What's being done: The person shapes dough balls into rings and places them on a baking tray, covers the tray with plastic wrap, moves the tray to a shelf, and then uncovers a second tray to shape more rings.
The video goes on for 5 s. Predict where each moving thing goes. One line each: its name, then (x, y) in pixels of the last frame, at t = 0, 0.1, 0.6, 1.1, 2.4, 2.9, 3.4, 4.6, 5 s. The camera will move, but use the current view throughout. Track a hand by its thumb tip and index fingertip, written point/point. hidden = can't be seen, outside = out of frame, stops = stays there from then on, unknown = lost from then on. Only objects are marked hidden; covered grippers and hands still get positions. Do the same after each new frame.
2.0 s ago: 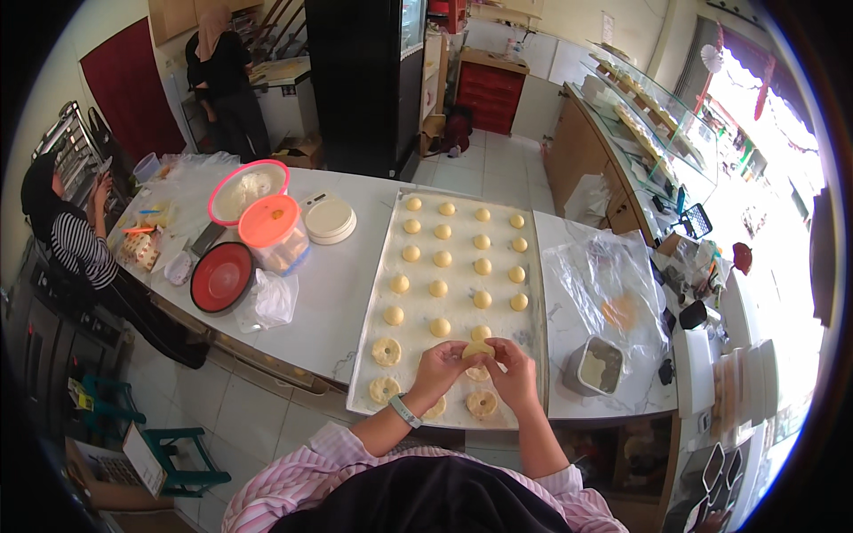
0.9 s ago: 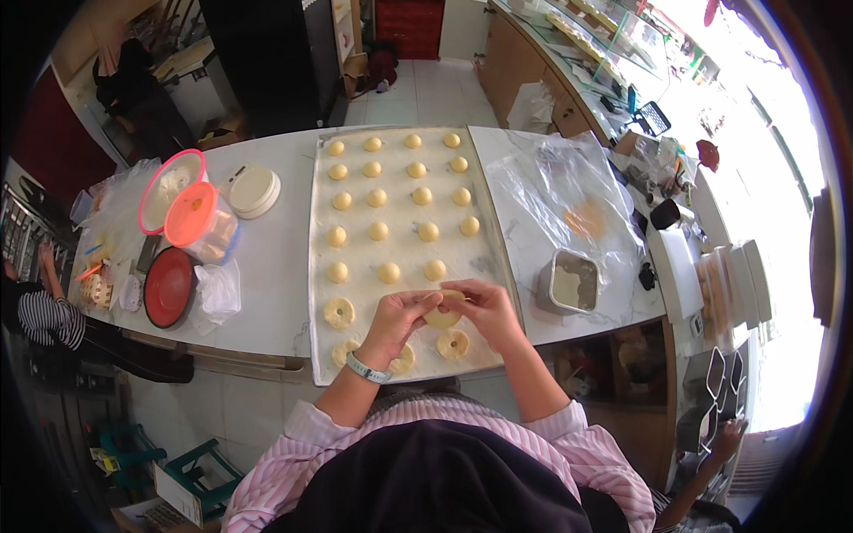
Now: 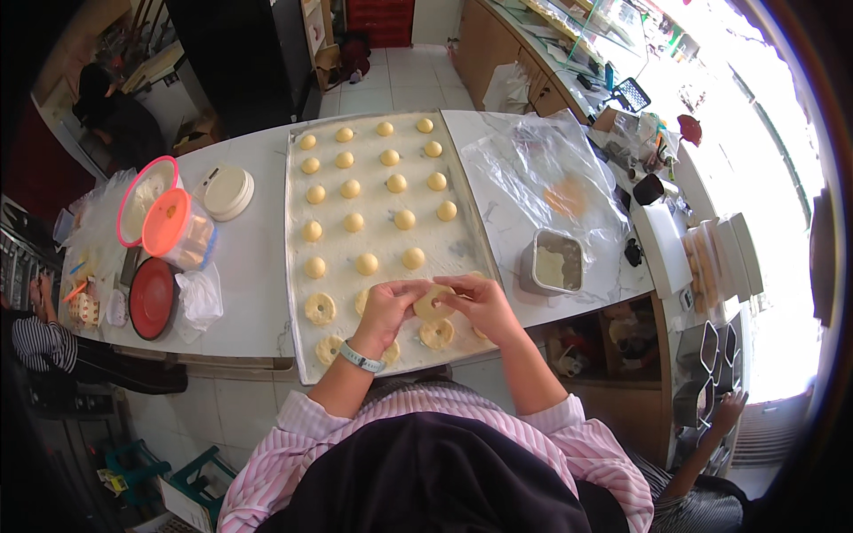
pale dough piece: (433, 302) (439, 298) (436, 302) (447, 278) (464, 248) stops
left hand: (425, 286)/(431, 287) (426, 286)/(431, 286) (432, 287)/(438, 290) (406, 271)/(413, 267) (395, 290)/(404, 289) (286, 272)/(302, 266) (260, 292)/(275, 286) (303, 332)/(318, 328) (301, 336)/(316, 331)
right hand: (443, 295)/(438, 283) (447, 293)/(443, 280) (447, 297)/(442, 280) (451, 275)/(446, 265) (545, 257)/(550, 260) (546, 252)/(549, 253) (543, 242)/(550, 229) (323, 339)/(258, 330) outside

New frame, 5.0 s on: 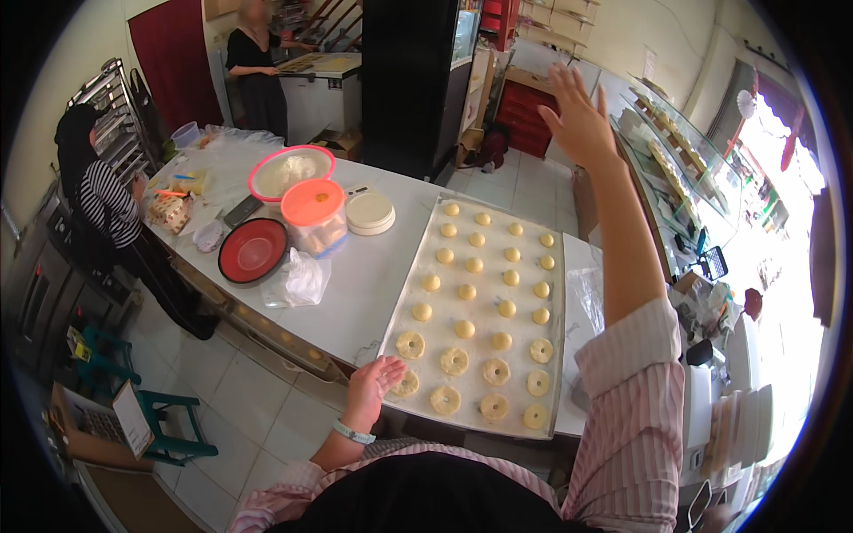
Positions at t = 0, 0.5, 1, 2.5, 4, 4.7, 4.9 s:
pale dough piece: (501, 341) (501, 341) (501, 341) (496, 344) (486, 341) (484, 352) (482, 355)
left hand: (380, 359)/(393, 362) (382, 361)/(395, 364) (437, 356)/(455, 365) (403, 350)/(422, 350) (487, 346)/(487, 338) (478, 346)/(480, 340) (479, 345)/(482, 340)
right hand: (545, 112)/(552, 76) (605, 388)/(605, 387) (592, 381)/(593, 373) (511, 353)/(505, 344) (490, 350)/(495, 335) (493, 353)/(494, 342) (490, 354)/(491, 342)

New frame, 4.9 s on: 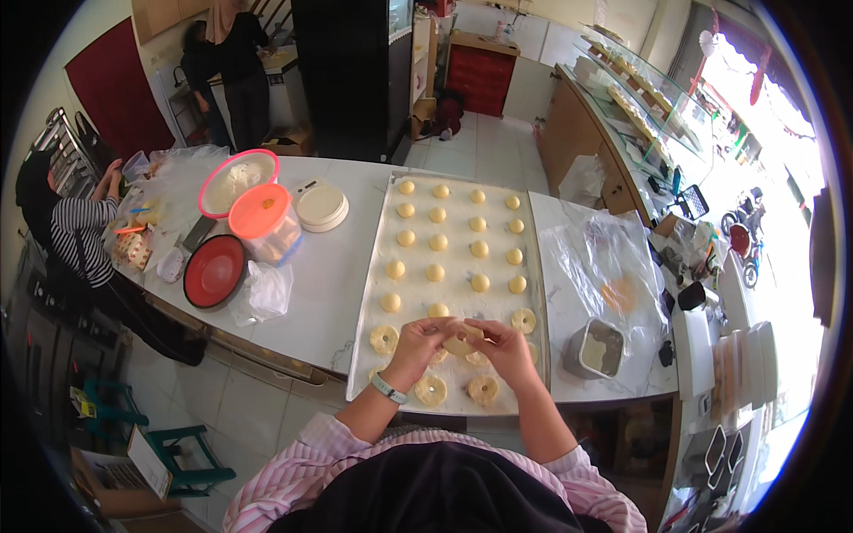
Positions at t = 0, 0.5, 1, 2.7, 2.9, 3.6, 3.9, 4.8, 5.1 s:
pale dough piece: (461, 340) (470, 344) (472, 350) (474, 346) (487, 322) (485, 313) stops
left hand: (458, 328)/(461, 321) (460, 332)/(465, 331) (466, 333)/(470, 335) (466, 332)/(468, 333) (448, 319)/(448, 314) (427, 318)/(433, 316) (434, 315)/(463, 330) (344, 321)/(370, 316) (356, 326)/(379, 322)
right hand: (471, 336)/(470, 322) (476, 339)/(473, 327) (479, 340)/(476, 330) (473, 347)/(467, 338) (483, 324)/(481, 319) (593, 348)/(594, 346) (529, 339)/(529, 331) (454, 316)/(447, 303) (454, 320)/(446, 315)

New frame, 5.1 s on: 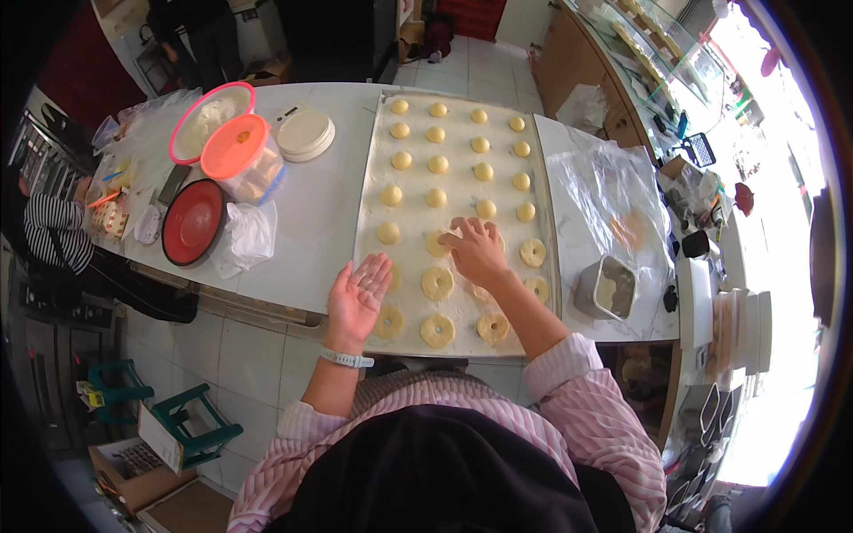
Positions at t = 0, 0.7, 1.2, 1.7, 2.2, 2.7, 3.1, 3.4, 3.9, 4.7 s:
pale dough piece: (439, 244) (431, 257) (461, 264) (473, 277) (477, 285) (479, 288) (486, 283) (487, 283) (481, 289) (484, 281)
left hand: (348, 264)/(374, 256) (428, 257)/(435, 261) (453, 256)/(449, 246) (463, 260)/(467, 254) (466, 264)/(473, 262) (473, 267)/(477, 267) (475, 266)/(478, 269) (476, 267)/(481, 270) stops
right hand: (456, 250)/(446, 245) (437, 279)/(442, 259) (469, 264)/(467, 248) (484, 269)/(479, 254) (486, 275)/(483, 259) (488, 277)/(482, 262) (492, 276)/(487, 263) (492, 276)/(488, 259) (485, 286)/(476, 262) (494, 284)/(487, 259)

